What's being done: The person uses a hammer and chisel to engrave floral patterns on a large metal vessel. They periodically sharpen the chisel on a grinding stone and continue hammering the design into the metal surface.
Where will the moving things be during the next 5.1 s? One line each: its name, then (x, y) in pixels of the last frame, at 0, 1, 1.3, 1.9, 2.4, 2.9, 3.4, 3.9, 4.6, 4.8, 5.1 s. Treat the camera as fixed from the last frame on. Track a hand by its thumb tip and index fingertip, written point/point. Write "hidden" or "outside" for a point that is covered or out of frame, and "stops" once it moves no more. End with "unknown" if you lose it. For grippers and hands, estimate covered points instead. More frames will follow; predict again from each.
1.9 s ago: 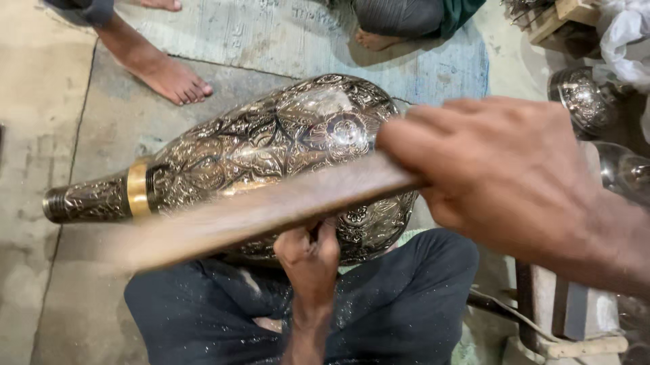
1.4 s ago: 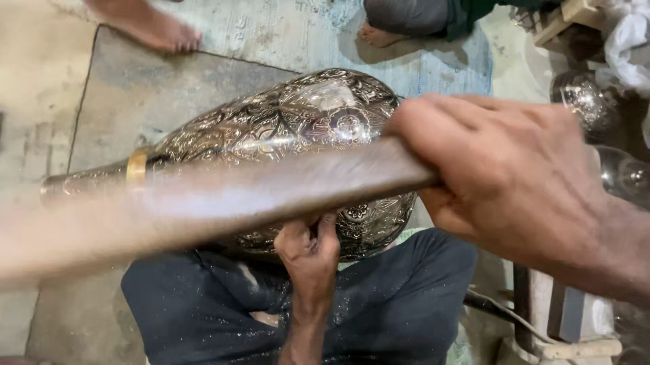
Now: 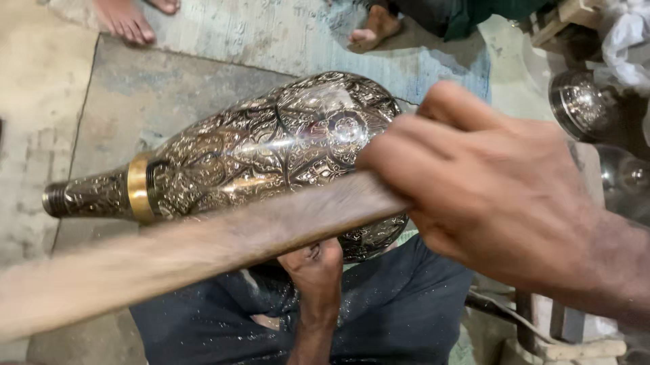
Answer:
wooden mallet stick: (305, 218) (306, 226) (331, 213) (352, 209) (363, 204) (471, 183) (454, 229) (540, 215) (442, 220) (493, 217) (509, 227)
small metal chisel: (313, 251) (309, 261) (310, 250) (311, 251) (306, 248) (377, 177) (408, 195) (402, 192) (387, 203) (399, 190) (399, 199)
left hand: (324, 223)/(322, 218) (321, 226)/(315, 220) (321, 223)/(309, 217) (328, 228)/(309, 208) (316, 225)/(299, 210) (372, 194)/(386, 164) (383, 203)/(413, 186) (387, 205)/(406, 187) (383, 210)/(405, 192) (381, 204)/(406, 185) (376, 207)/(406, 192)
right hand: (407, 194)/(402, 166) (396, 194)/(401, 169) (388, 188)/(385, 171) (386, 189)/(400, 176) (385, 191)/(381, 166) (469, 250)/(484, 228) (472, 281)/(489, 264) (495, 259)/(496, 241) (482, 260)/(488, 239) (484, 253)/(496, 239) (489, 245)/(499, 246)

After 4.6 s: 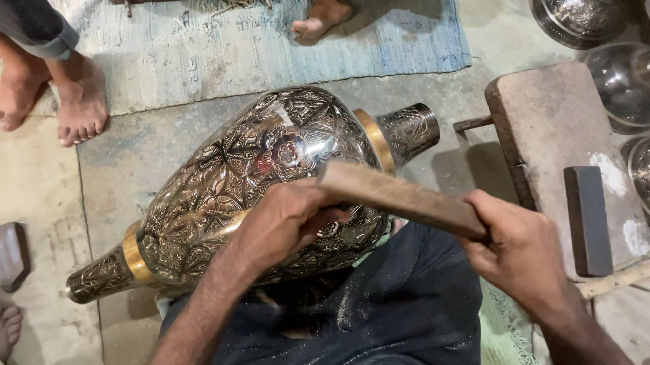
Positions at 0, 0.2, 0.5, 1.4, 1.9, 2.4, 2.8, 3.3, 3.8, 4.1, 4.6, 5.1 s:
wooden mallet stick: (411, 201) (461, 183) (479, 190) (415, 190) (507, 152) (403, 185) (403, 179) (471, 123) (379, 172) (428, 140) (385, 159) (366, 165)
small metal chisel: (343, 205) (352, 189) (355, 197) (345, 201) (352, 192) (342, 200) (342, 196) (345, 186) (336, 195) (336, 187) (328, 183) (319, 193)
left hand: (341, 213)/(357, 189) (339, 207)/(357, 181) (336, 211)/(359, 188) (338, 209)/(355, 187) (340, 210)/(354, 189) (335, 211)/(348, 191) (332, 206)/(347, 189) (330, 204)/(342, 185) (330, 205)/(340, 179) (326, 204)/(337, 180) (321, 202)/(328, 184) (312, 202)/(323, 181)
right hand: (462, 231)/(462, 207) (462, 223)/(469, 206) (464, 214)/(474, 213) (466, 214)/(469, 199) (457, 211)/(459, 191) (466, 211)/(452, 187) (467, 209)/(450, 180) (458, 193)/(441, 166) (447, 180)/(440, 160) (435, 178)/(436, 174) (444, 180)/(432, 158) (442, 168)/(439, 152)

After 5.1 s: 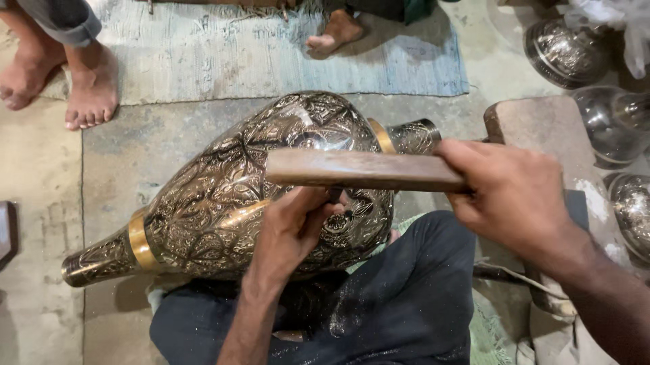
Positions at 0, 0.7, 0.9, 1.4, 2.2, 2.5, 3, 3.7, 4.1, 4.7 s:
wooden mallet stick: (381, 170) (420, 181) (422, 215) (409, 245) (474, 261) (419, 254) (480, 246) (501, 252) (422, 235) (454, 245)
small metal chisel: (334, 194) (264, 142) (378, 182) (393, 226) (391, 228) (379, 225) (387, 221) (384, 219) (380, 213) (387, 208)
left hand: (327, 201)/(340, 182) (302, 166)/(292, 140) (365, 201)/(385, 181) (370, 214)/(399, 216) (364, 220)/(400, 217) (360, 217)/(393, 216) (359, 211)/(393, 210) (357, 215)/(389, 209) (362, 212)/(385, 205) (362, 204)/(385, 205)
right hand: (453, 177)/(450, 162) (445, 232)/(447, 206) (430, 268)/(435, 242) (418, 287)/(428, 270) (459, 292)/(441, 271) (427, 287)/(429, 274) (436, 274)/(447, 270) (432, 272)/(444, 272) (430, 269)/(442, 266) (431, 268)/(440, 258)

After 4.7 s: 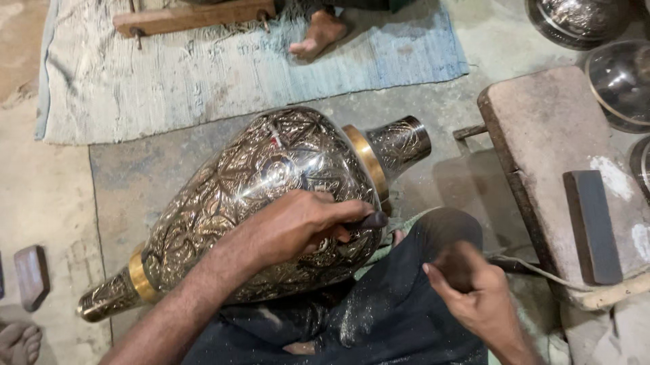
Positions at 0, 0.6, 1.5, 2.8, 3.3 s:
wooden mallet stick: (452, 248) (489, 230) (440, 230) (409, 223) (404, 219)
small metal chisel: (369, 220) (366, 219) (360, 217) (354, 219) (351, 222)
left hand: (341, 220)/(367, 218) (335, 222)/(363, 218) (330, 223)/(362, 217) (327, 223)/(362, 214) (333, 232)/(356, 218)
right hand: (430, 274)/(439, 263) (429, 272)/(444, 265) (426, 263)/(435, 252) (431, 259)/(442, 247) (430, 258)/(443, 249)

